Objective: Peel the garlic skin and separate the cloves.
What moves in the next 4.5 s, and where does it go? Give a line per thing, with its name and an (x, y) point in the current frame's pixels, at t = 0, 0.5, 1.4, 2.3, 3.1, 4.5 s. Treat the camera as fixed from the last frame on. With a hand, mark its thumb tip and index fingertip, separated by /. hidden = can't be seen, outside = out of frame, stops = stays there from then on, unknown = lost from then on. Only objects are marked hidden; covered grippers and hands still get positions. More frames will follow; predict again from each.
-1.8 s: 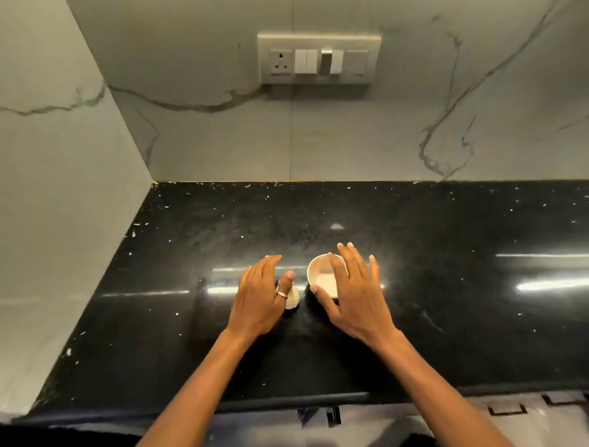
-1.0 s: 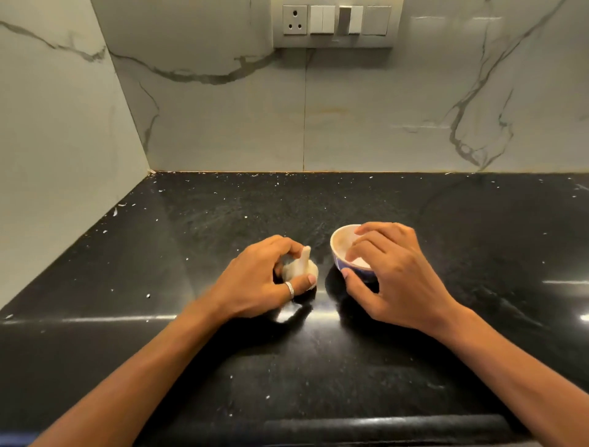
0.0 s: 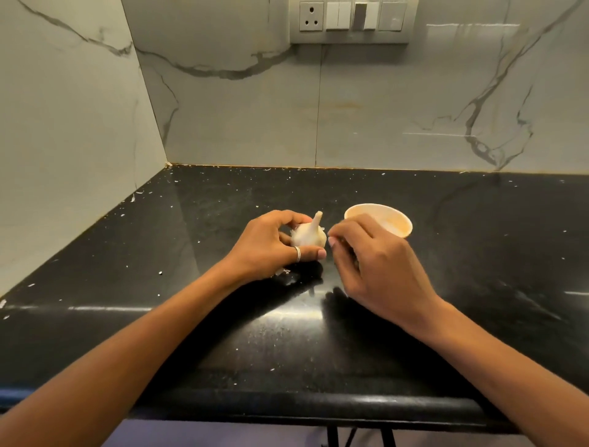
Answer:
white garlic bulb: (309, 237) (309, 234) (312, 244) (308, 244) (296, 234) (301, 238)
left hand: (325, 256)/(315, 224) (313, 238)/(318, 223) (317, 243)/(321, 231) (315, 234)/(314, 218) (297, 215)/(298, 211) (295, 234)/(310, 215)
right hand: (337, 238)/(337, 239) (320, 229)/(305, 221) (326, 217)/(324, 229) (317, 219)/(315, 226) (322, 228)/(319, 235) (298, 252)/(303, 226)

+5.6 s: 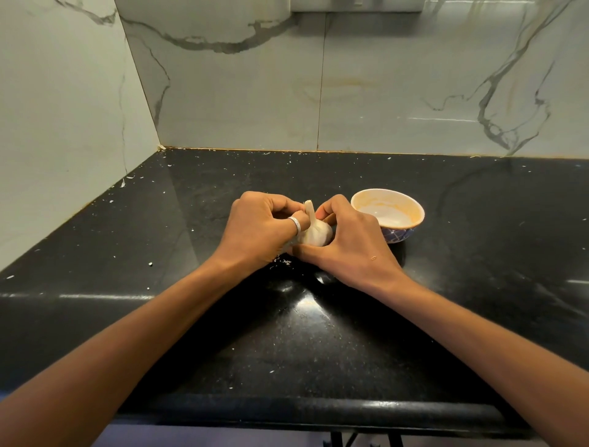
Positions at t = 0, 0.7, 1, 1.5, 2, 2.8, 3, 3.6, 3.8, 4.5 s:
white garlic bulb: (315, 231) (311, 226) (311, 227) (312, 225) (311, 222) (312, 228) (313, 228) (316, 224) (320, 217) (316, 221)
large piece of papery garlic skin: hidden hidden (293, 203) (282, 210) (276, 219) (292, 194) (296, 194) (293, 200) (280, 218) (280, 218)
left hand: (306, 215)/(315, 214) (294, 212)/(300, 213) (287, 207)/(296, 209) (268, 198)/(273, 208) (265, 207)/(266, 218) (296, 215)/(305, 207) (296, 215)/(305, 209) (292, 217)/(299, 211) (295, 232)/(310, 205) (285, 225)/(301, 204)
right hand: (290, 246)/(318, 221) (295, 252)/(307, 218) (304, 255)/(301, 217) (307, 254)/(303, 202) (300, 247)/(300, 211) (286, 249)/(298, 219) (286, 249)/(298, 220) (304, 246)/(291, 214) (316, 241)/(300, 204) (321, 234)/(306, 208)

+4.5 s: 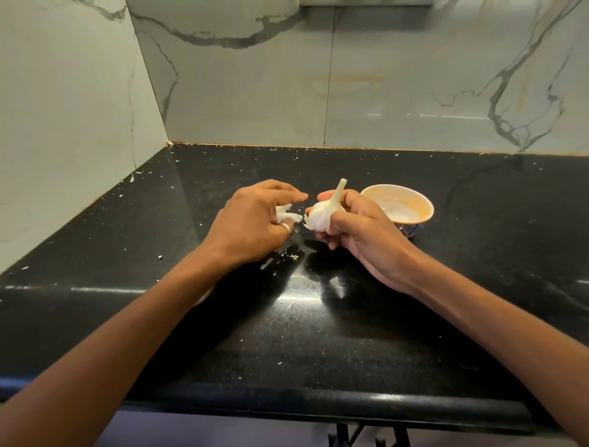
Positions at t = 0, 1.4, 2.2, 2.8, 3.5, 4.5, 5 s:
white garlic bulb: (324, 216) (309, 232) (313, 236) (308, 235) (303, 218) (305, 228) (301, 228)
left hand: (293, 220)/(309, 199) (316, 216)/(318, 211) (318, 221)/(324, 212) (322, 212)/(319, 209) (311, 193)/(310, 191) (313, 207)/(308, 201) (315, 206)/(312, 200)
right hand: (330, 229)/(314, 203) (323, 216)/(303, 218) (328, 208)/(327, 225) (322, 211)/(320, 218) (330, 209)/(330, 212) (304, 239)/(314, 219) (305, 232)/(318, 228)

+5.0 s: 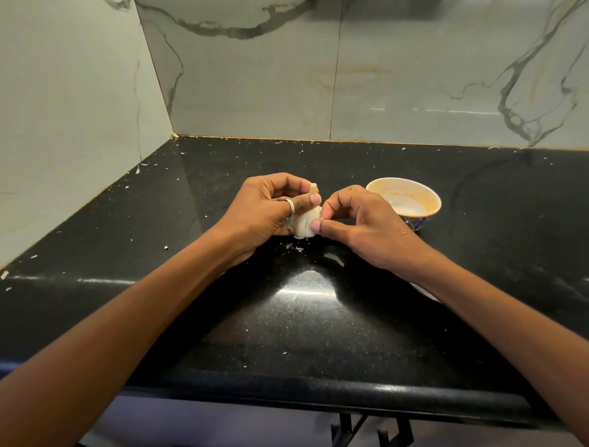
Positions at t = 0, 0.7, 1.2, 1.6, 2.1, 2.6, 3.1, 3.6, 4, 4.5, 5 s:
white garlic bulb: (306, 220) (301, 206) (308, 217) (310, 222) (315, 223) (309, 213) (302, 207) (307, 213) stops
left hand: (320, 198)/(318, 192) (304, 180)/(300, 178) (320, 195)/(308, 188) (323, 205)/(325, 201) (327, 205)/(328, 201) (315, 196)/(319, 189) (301, 185)/(310, 177) (307, 188)/(319, 183) (315, 196)/(324, 188) (319, 196)/(329, 189) (326, 205)/(321, 193)
right hand: (310, 225)/(323, 220) (313, 231)/(323, 219) (322, 215)/(317, 209) (319, 215)/(323, 215) (325, 212)/(327, 219) (327, 202)/(318, 206) (332, 202)/(324, 206) (318, 210)/(316, 204) (326, 209)/(320, 214) (320, 216)/(329, 210) (322, 205)/(330, 206)

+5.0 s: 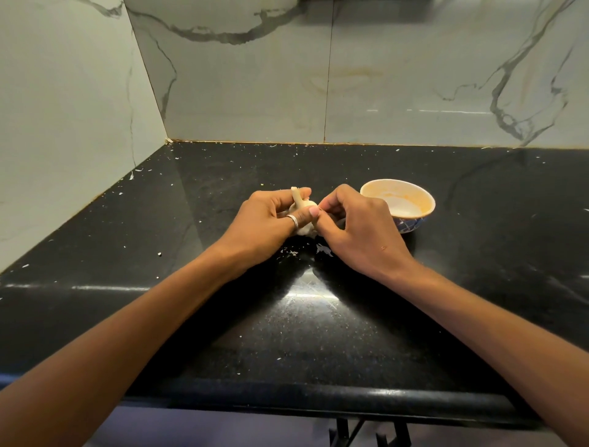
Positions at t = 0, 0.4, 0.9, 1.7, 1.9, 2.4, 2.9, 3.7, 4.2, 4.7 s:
white garlic bulb: (305, 218) (308, 221) (306, 214) (298, 202) (296, 201) (300, 207) (295, 208) (301, 205) stops
left hand: (320, 208)/(315, 196) (316, 218)/(323, 208) (313, 212)/(312, 191) (294, 194)/(301, 188) (291, 191)/(302, 186) (298, 192)/(313, 184) (289, 193)/(306, 186) (302, 185)/(306, 177) (303, 176)/(313, 176) (304, 182)/(313, 180)
right hand: (315, 208)/(324, 210) (317, 213)/(333, 219) (322, 207)/(323, 200) (325, 202)/(322, 201) (325, 203)/(321, 201) (309, 212)/(317, 208) (314, 216)/(316, 219) (299, 225)/(313, 202) (307, 213)/(318, 199) (307, 217)/(318, 206)

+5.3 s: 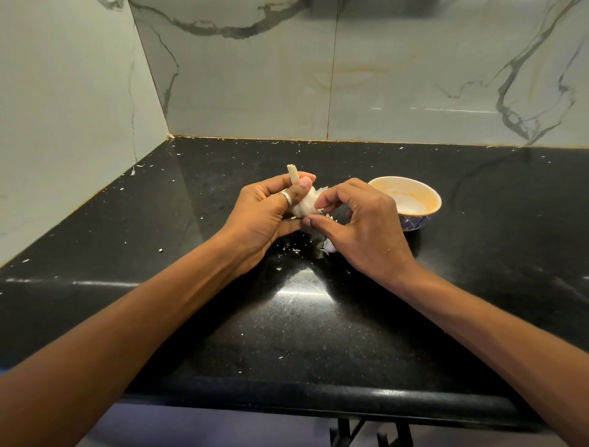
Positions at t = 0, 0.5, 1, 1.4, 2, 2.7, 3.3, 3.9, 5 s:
white garlic bulb: (305, 201) (304, 199) (300, 193) (296, 191) (309, 197) (310, 203) (309, 207) (309, 204) (312, 208)
left hand: (308, 182)/(315, 179) (309, 179)/(317, 179) (297, 172)/(305, 169) (293, 170)/(300, 169) (308, 175)/(315, 177) (312, 188)/(318, 181) (312, 191)/(318, 186) (311, 188)/(318, 182) (313, 199)/(323, 188)
right hand: (307, 219)/(320, 208) (310, 229)/(312, 227) (320, 211)/(322, 208) (313, 214)/(323, 208) (313, 208)/(323, 198) (313, 218)/(320, 200) (309, 224)/(320, 208) (306, 221)/(319, 205) (315, 211)/(324, 207)

